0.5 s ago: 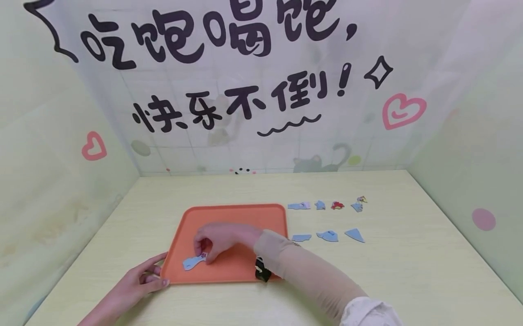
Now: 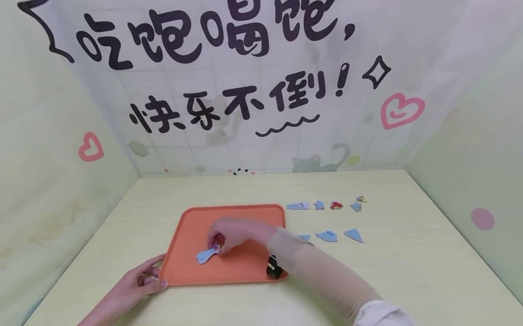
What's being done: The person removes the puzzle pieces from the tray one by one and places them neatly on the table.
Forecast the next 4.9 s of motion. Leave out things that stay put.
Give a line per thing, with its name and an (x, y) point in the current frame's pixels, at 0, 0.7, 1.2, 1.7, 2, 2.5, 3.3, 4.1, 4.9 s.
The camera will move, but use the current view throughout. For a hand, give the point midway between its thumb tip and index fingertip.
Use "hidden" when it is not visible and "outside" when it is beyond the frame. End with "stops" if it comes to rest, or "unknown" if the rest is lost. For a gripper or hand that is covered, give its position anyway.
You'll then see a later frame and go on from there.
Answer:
light blue puzzle piece with purple end: (207, 254) (226, 237) (246, 225) (278, 218) (296, 216) (322, 211) (355, 217) (379, 230) (381, 232)
right hand: (207, 251) (225, 236) (245, 226) (277, 221) (294, 219) (319, 215) (353, 223) (375, 232) (377, 235)

